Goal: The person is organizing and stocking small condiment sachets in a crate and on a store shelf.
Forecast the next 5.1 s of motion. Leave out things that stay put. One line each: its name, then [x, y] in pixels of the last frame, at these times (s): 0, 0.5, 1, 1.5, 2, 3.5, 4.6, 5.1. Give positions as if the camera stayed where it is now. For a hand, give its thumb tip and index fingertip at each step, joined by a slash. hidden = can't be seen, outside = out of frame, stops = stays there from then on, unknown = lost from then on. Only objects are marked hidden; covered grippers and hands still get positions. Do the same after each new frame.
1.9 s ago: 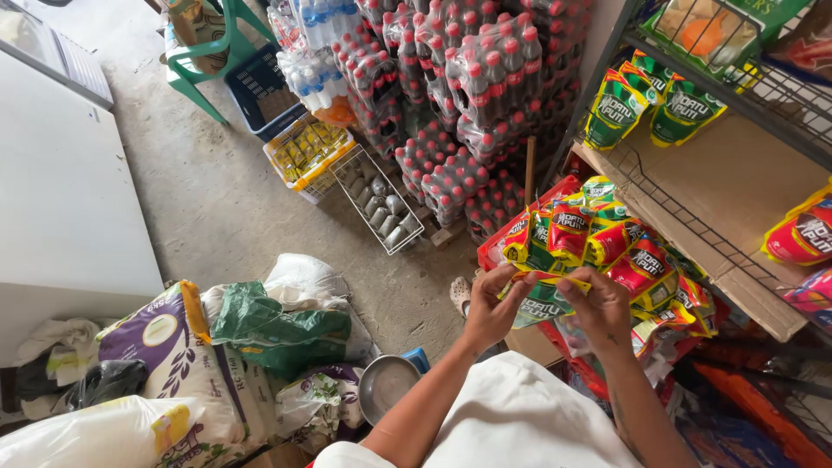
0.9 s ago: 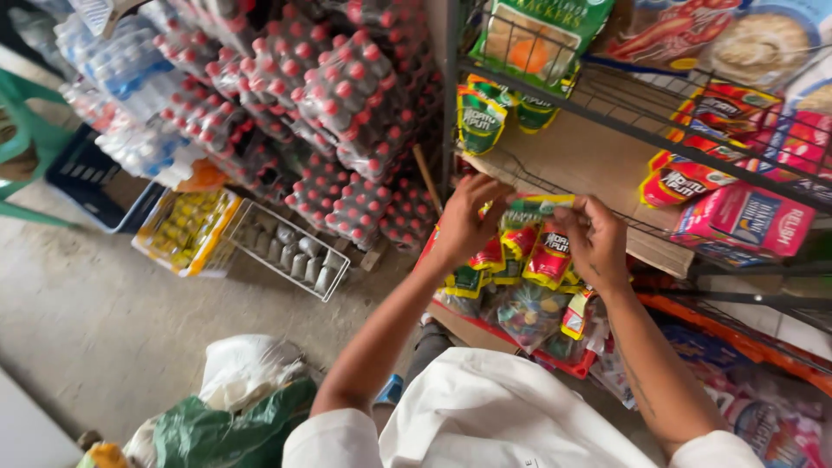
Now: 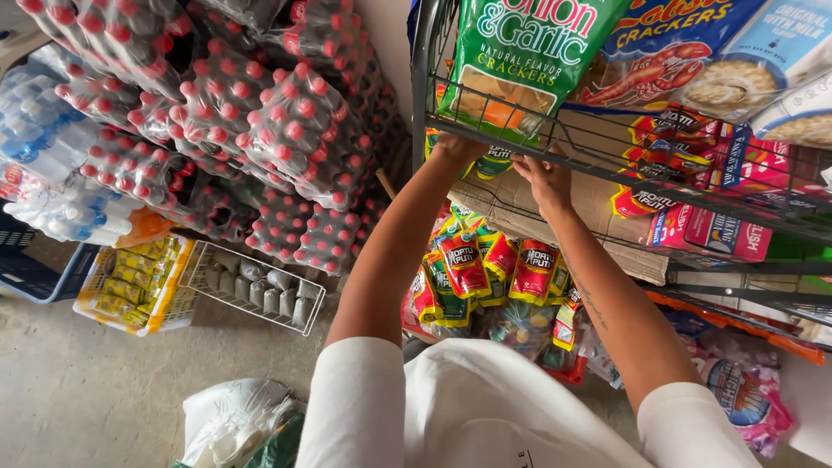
green Datu Puti pouch: [446, 296] [446, 296] [446, 296] [443, 293] [464, 322] [551, 372] [537, 348] [510, 359]
red Datu Puti pouch: [463, 264] [463, 264] [457, 267] [489, 309] [511, 318] stops
left hand: [492, 122]/[502, 107] [488, 144]/[487, 140] [438, 317]/[438, 313] [447, 322]/[453, 333] [464, 338]/[467, 347] [548, 395]/[515, 362] [536, 375]/[535, 355] [516, 357]/[523, 344]
right hand: [525, 153]/[534, 157] [521, 161]/[521, 156] [465, 299]/[464, 288] [511, 330]/[514, 333] [528, 361]/[523, 353] [559, 387]/[555, 376] [569, 371]/[554, 352] [581, 399]/[559, 389]

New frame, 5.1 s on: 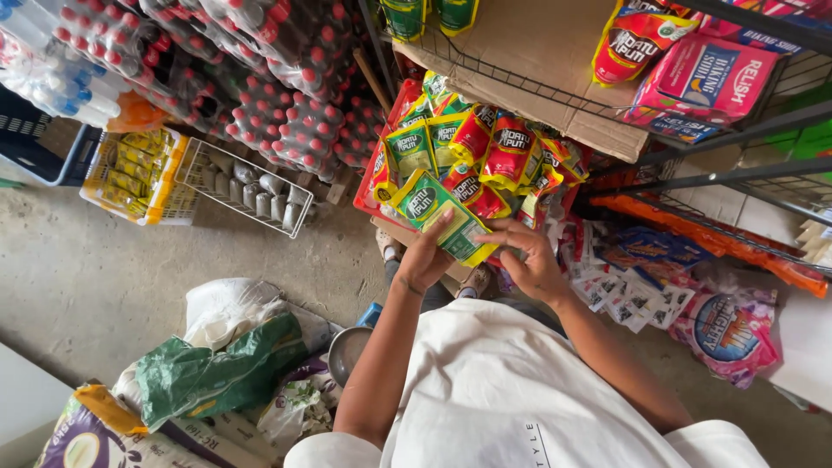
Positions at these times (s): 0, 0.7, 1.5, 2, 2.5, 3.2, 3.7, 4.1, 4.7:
green Datu Puti pouch: [445, 217] [440, 191] [386, 179] [458, 19] [444, 10] [437, 16] stops
green Datu Puti pouch: [411, 152] [411, 152] [411, 152] [411, 152] [411, 152] [411, 152] [422, 169] [421, 164] [433, 210]
left hand: [447, 212]/[462, 205] [438, 204]/[435, 191] [414, 151]/[411, 175] [434, 8]/[442, 4] outside [404, 39]/[414, 22] [414, 155]/[412, 133] [423, 175]/[421, 164] [440, 192]/[445, 189]
right hand: [505, 248]/[481, 236] [464, 147]/[462, 175] [395, 151]/[408, 133] [452, 2]/outside outside [448, 82]/[456, 72] [454, 221]/[456, 214] [433, 225]/[451, 202] [421, 232]/[418, 222]

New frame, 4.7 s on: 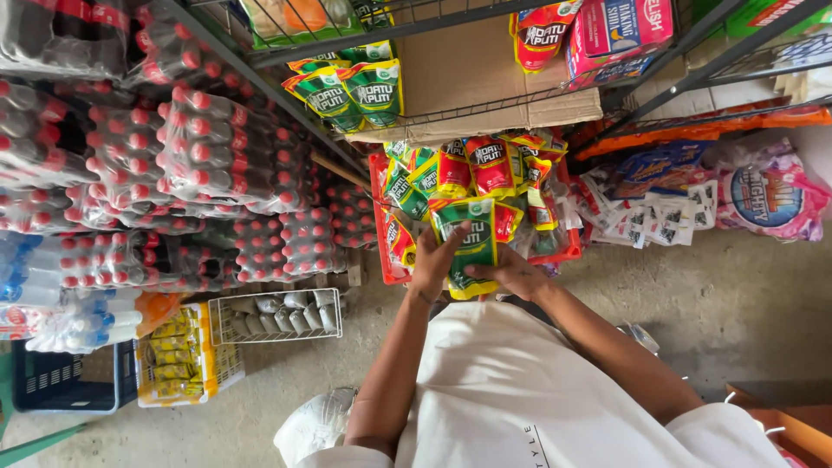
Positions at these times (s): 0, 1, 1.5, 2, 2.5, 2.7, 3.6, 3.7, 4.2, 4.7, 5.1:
green Datu Puti pouch: [468, 244] [475, 231] [469, 213] [474, 200] [481, 195] [486, 193] [696, 311] [710, 341] [752, 406] [729, 377] [737, 404]
left hand: [466, 227]/[466, 221] [454, 205]/[458, 214] [439, 187]/[444, 202] [448, 175]/[454, 182] [461, 170]/[461, 185] [470, 167]/[471, 178] [732, 287]/[733, 283] [721, 332]/[723, 326] [765, 386]/[752, 394] [783, 356]/[759, 367] [799, 389]/[776, 402]
right hand: [469, 269]/[460, 262] [500, 201]/[495, 206] [498, 199]/[503, 185] [504, 184]/[504, 166] [514, 185]/[514, 174] [518, 182]/[518, 170] [700, 321]/[683, 317] [732, 354]/[707, 347] [767, 406]/[773, 407] [780, 405]/[735, 384] [796, 436]/[770, 415]

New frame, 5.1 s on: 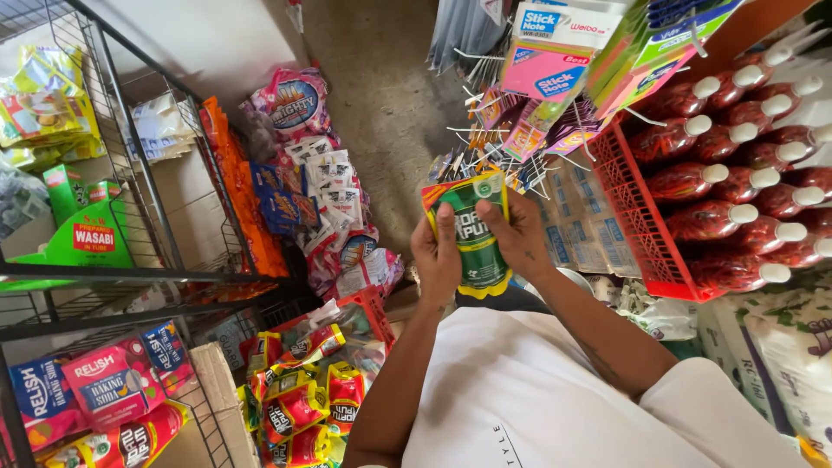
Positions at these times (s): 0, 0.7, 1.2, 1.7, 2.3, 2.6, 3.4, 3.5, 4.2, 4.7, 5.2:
green Datu Puti pouch: [472, 234] [414, 257] [297, 394] outside outside hidden hidden hidden hidden hidden hidden
green Datu Puti pouch: [330, 433] [330, 433] [330, 433] [330, 433] [330, 433] [330, 433] [330, 433] [330, 433] [330, 433] [314, 444] [320, 447]
left hand: [443, 211]/[461, 212] [363, 241]/[382, 230] [244, 422]/[268, 403] outside outside outside outside outside [329, 467]/[317, 467] [325, 440]/[322, 454] [337, 447]/[318, 462]
right hand: [484, 203]/[474, 206] [415, 211]/[417, 228] [280, 375]/[287, 373] outside outside outside outside outside [363, 427]/[350, 427] [389, 391]/[366, 402] [292, 455]/[274, 457]

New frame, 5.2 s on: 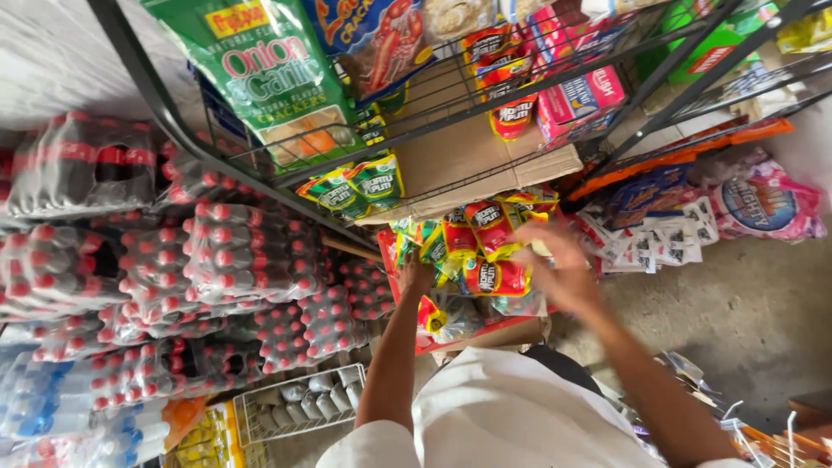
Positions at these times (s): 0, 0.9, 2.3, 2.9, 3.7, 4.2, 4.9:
green Datu Puti pouch: [426, 243] [421, 243] [495, 285] [471, 282] [478, 267] [456, 222] [408, 107]
left hand: [432, 262]/[418, 244] [445, 250]/[443, 249] [524, 323]/[516, 297] [489, 333]/[492, 308] [439, 241]/[462, 246] [430, 205]/[443, 220] [394, 126]/[380, 102]
right hand: [520, 257]/[516, 239] [543, 240]/[551, 181] [498, 245]/[499, 257] [472, 248]/[476, 241] [482, 244]/[481, 249] [481, 210]/[473, 214] [428, 97]/[427, 96]

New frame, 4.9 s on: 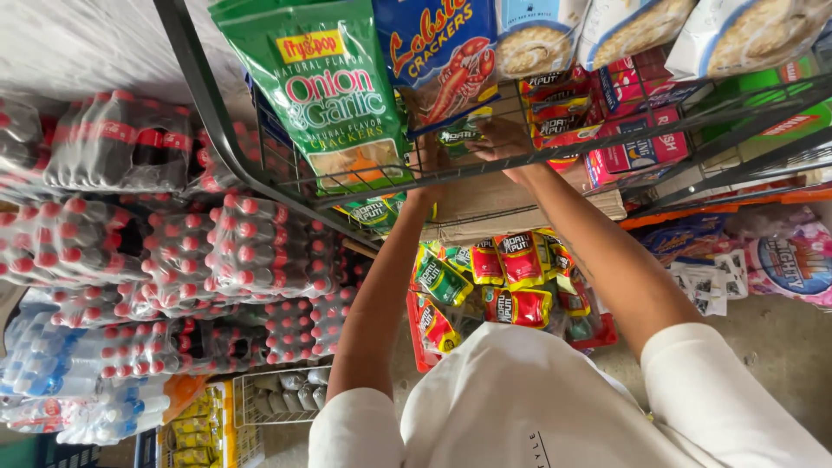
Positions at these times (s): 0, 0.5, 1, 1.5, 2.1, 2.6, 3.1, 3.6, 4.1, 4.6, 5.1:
green Datu Puti pouch: [460, 134] [450, 132] [440, 130] stops
green Datu Puti pouch: [441, 279] [441, 279] [441, 279] [427, 290] [454, 310] [497, 344] [491, 329] [486, 323] [485, 321] [491, 332] [488, 306]
left hand: [441, 149]/[432, 124] [448, 125]/[447, 106] [476, 231]/[489, 212] [428, 351]/[434, 340] [455, 355]/[424, 329] [495, 345]/[492, 337] [477, 333]/[480, 326] [471, 323]/[471, 316] [473, 313]/[471, 307] [485, 323]/[484, 317] [445, 281]/[445, 283]
right hand: [482, 127]/[481, 125] [475, 129]/[467, 103] [477, 171]/[477, 153] [438, 311]/[446, 283] [468, 315]/[472, 315] [507, 345]/[508, 329] [512, 334]/[510, 331] [505, 328]/[502, 324] [488, 320]/[493, 319] [507, 322]/[510, 314] [527, 340]/[510, 292]

